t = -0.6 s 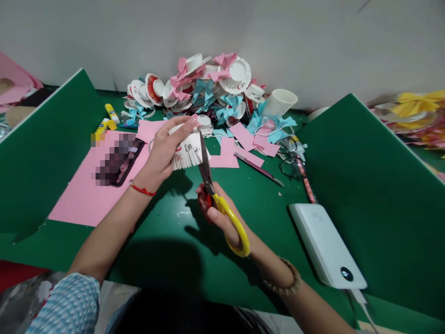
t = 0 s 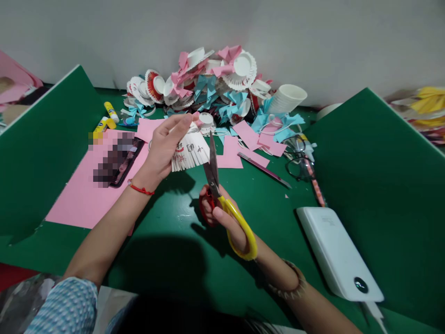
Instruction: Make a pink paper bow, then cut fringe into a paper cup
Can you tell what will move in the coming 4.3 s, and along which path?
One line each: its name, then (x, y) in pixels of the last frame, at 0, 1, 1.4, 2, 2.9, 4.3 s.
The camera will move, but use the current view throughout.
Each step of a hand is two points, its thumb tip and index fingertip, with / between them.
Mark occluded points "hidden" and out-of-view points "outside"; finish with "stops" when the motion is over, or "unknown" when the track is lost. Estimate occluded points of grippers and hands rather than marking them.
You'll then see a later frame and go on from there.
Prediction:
left hand: (193, 112)/(196, 118) (192, 116)/(190, 118) (186, 113)/(183, 120) (197, 124)/(188, 126) stops

